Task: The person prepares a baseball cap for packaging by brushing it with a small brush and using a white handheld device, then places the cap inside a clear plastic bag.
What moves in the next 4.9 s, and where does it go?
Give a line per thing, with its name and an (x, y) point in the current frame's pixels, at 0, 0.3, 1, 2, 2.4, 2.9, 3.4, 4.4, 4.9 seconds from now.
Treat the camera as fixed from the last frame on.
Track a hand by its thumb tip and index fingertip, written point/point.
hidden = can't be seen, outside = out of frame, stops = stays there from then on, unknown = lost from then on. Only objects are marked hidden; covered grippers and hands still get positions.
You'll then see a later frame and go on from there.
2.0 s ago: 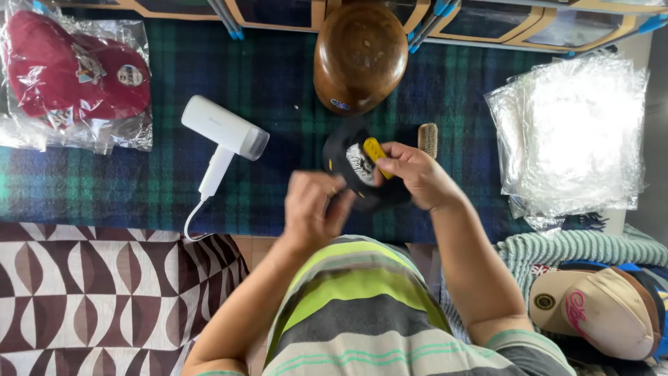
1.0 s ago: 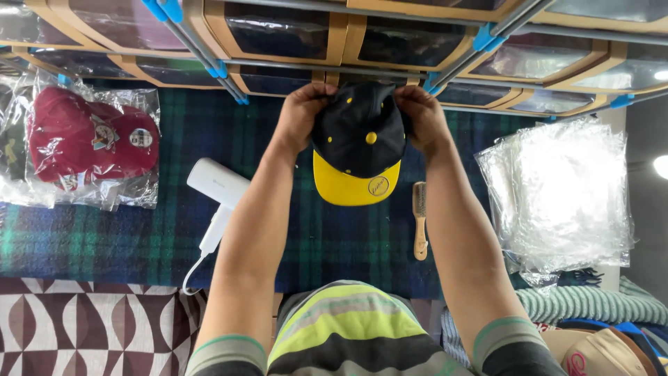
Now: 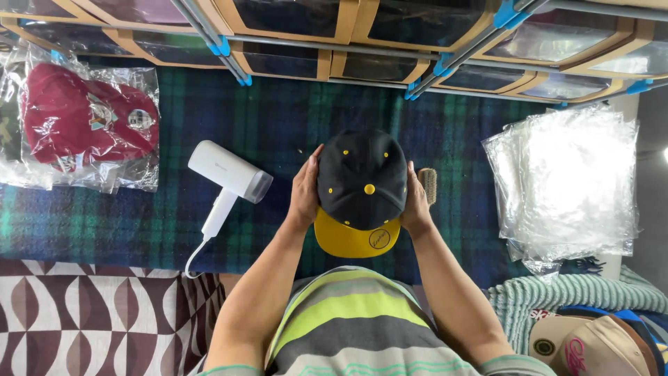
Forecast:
black cap with yellow brim: (360, 192) (362, 192) (358, 197) (358, 207) (359, 195) stops
small wooden brush: (428, 194) (428, 194) (428, 194) (428, 194) (428, 194) (428, 194) (417, 202) (413, 209) (394, 217)
left hand: (316, 154)/(325, 142) (316, 151)/(320, 135) (321, 215)/(318, 208) (369, 165)/(368, 141) (359, 136)/(358, 130) (304, 191)/(303, 181) (328, 236)/(329, 234) (324, 239)/(327, 238) (323, 241)/(326, 243)
right hand: (412, 156)/(392, 155) (412, 159)/(412, 140) (404, 214)/(398, 207) (373, 172)/(376, 146) (374, 143)/(369, 130) (427, 204)/(445, 201) (424, 226)/(429, 219) (407, 229)/(416, 210) (402, 246)/(400, 232)

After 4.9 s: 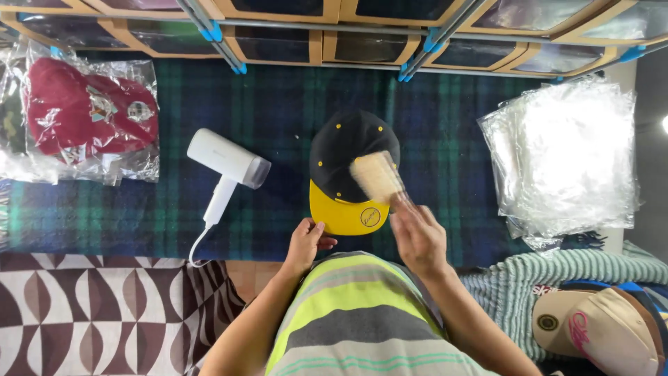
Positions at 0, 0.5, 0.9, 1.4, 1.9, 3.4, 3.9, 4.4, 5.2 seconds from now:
small wooden brush: (387, 190) (418, 148) (406, 186) (402, 139) (332, 163) (349, 124) (285, 137) (287, 171) (373, 126)
left hand: (321, 221)/(324, 223) (322, 218)/(324, 220) (322, 218)/(324, 222) (320, 219)/(323, 222) (347, 193)/(343, 181) (353, 145)/(351, 139) (290, 151)/(290, 150) (296, 191)/(289, 179) (372, 149)/(378, 136)
right hand: (396, 217)/(393, 203) (425, 169)/(425, 156) (404, 208)/(410, 190) (411, 146)/(407, 143) (352, 208)/(360, 182) (374, 172)/(375, 166) (387, 143)/(389, 127) (396, 142)/(401, 125) (409, 150)/(407, 137)

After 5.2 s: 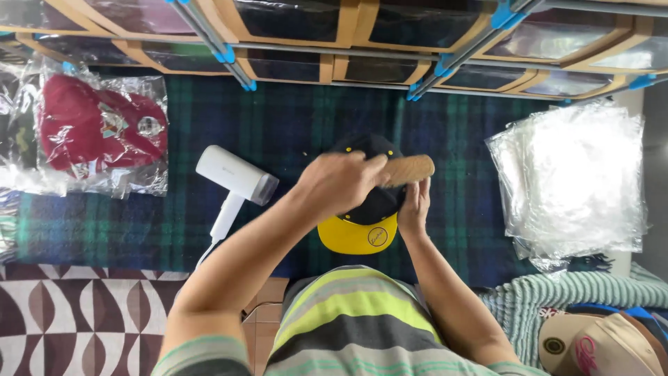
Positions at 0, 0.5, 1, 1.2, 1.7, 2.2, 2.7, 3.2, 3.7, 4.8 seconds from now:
black cap with yellow brim: (360, 201) (361, 194) (356, 196) (363, 195) (363, 184) stops
small wooden brush: (395, 173) (366, 197) (289, 221) (325, 234) (330, 239) (369, 235) (393, 200) (433, 205) (356, 258) (436, 216)
left hand: (384, 177)/(389, 162) (360, 215)/(353, 194) (288, 238)/(291, 241) (325, 252)/(328, 255) (343, 245)/(338, 231) (341, 247)/(339, 243) (340, 246)/(338, 239) (335, 246)/(331, 236) (304, 235)/(324, 240) (323, 231)/(324, 231)
right hand: (419, 175)/(416, 161) (400, 191)/(407, 172) (389, 210)/(400, 202) (335, 270)/(333, 244) (338, 252)/(342, 243) (376, 247)/(384, 251) (399, 214)/(403, 222) (431, 219)/(431, 232) (363, 266)/(381, 272) (427, 235)/(436, 223)

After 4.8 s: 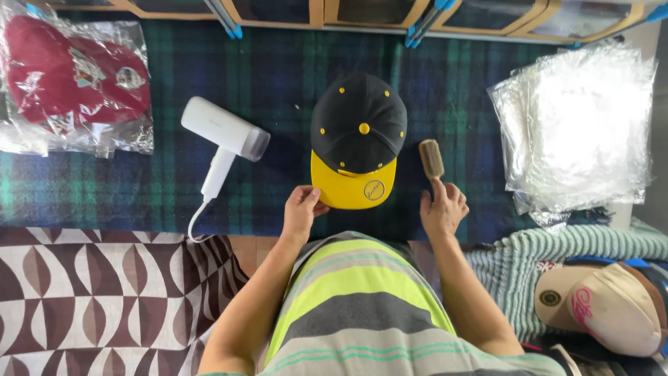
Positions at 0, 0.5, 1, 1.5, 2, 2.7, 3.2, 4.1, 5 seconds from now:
white handheld steamer: (225, 137) (225, 137) (223, 139) (205, 125) (356, 83) (373, 86) (407, 79) (402, 83) (312, 45)
left hand: (317, 187)/(318, 188) (338, 87)/(342, 83) (237, 155)/(223, 142) (228, 157)/(221, 165) (332, 117)/(320, 89) (345, 111)/(333, 85) (375, 100)/(371, 79) (366, 109)/(360, 86) (312, 73)/(296, 69)
right hand: (425, 193)/(434, 179) (382, 89)/(369, 86) (419, 123)/(415, 119) (396, 183)/(404, 173) (367, 140)/(398, 106) (365, 145)/(411, 109) (365, 148)/(411, 110) (367, 153)/(411, 117) (375, 133)/(405, 101)

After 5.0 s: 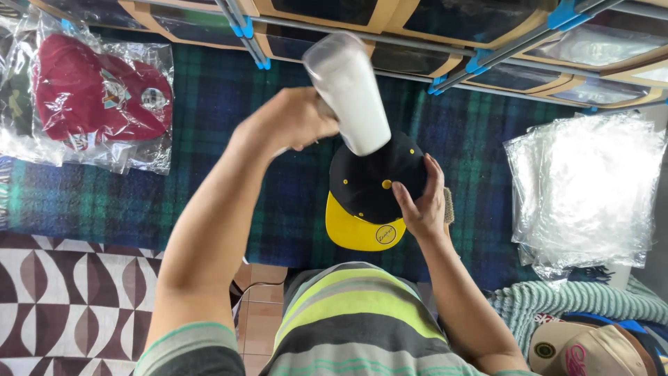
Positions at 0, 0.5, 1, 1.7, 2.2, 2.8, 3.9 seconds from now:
white handheld steamer: (343, 98) (293, 126) (367, 107) (385, 105) (465, 139) (489, 133) (339, 184)
left hand: (343, 131)/(326, 121) (290, 156)/(287, 160) (363, 143)/(336, 117) (378, 139)/(352, 115) (429, 164)/(424, 142) (452, 141)/(449, 135) (340, 221)/(320, 199)
right hand: (394, 186)/(427, 157) (396, 181)/(425, 150) (398, 183)/(423, 156) (404, 181)/(424, 155) (428, 181)/(425, 165) (428, 185)/(420, 173) (410, 154)/(412, 134)

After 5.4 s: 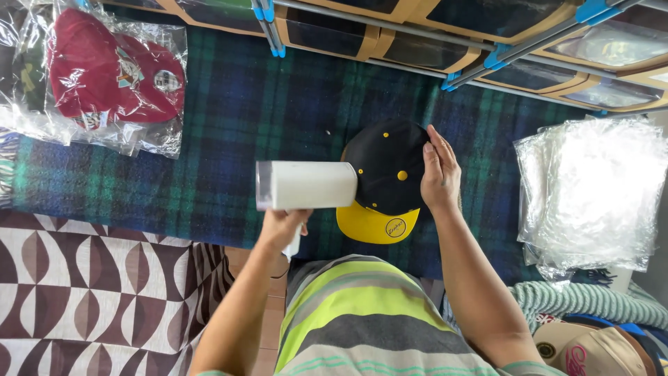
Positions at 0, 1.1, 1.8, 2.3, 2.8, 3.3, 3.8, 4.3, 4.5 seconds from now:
black cap with yellow brim: (385, 182) (388, 181) (386, 181) (434, 184) (388, 182) stops
white handheld steamer: (304, 191) (307, 181) (299, 154) (379, 210) (511, 201) (469, 152) (471, 166) (469, 168) (458, 151)
left hand: (310, 206)/(310, 214) (323, 195)/(310, 197) (301, 169)/(295, 173) (392, 248)/(378, 232) (424, 118)/(418, 113) (404, 115)/(407, 116) (415, 117)/(409, 123) (403, 109)/(402, 117) (399, 115)/(409, 119)
right hand: (430, 146)/(431, 126) (431, 147)/(431, 126) (430, 147)/(432, 127) (374, 271)/(399, 227) (499, 223)/(497, 237) (467, 190)/(481, 175) (474, 203)/(479, 187) (458, 202)/(481, 185) (454, 188)/(472, 171)

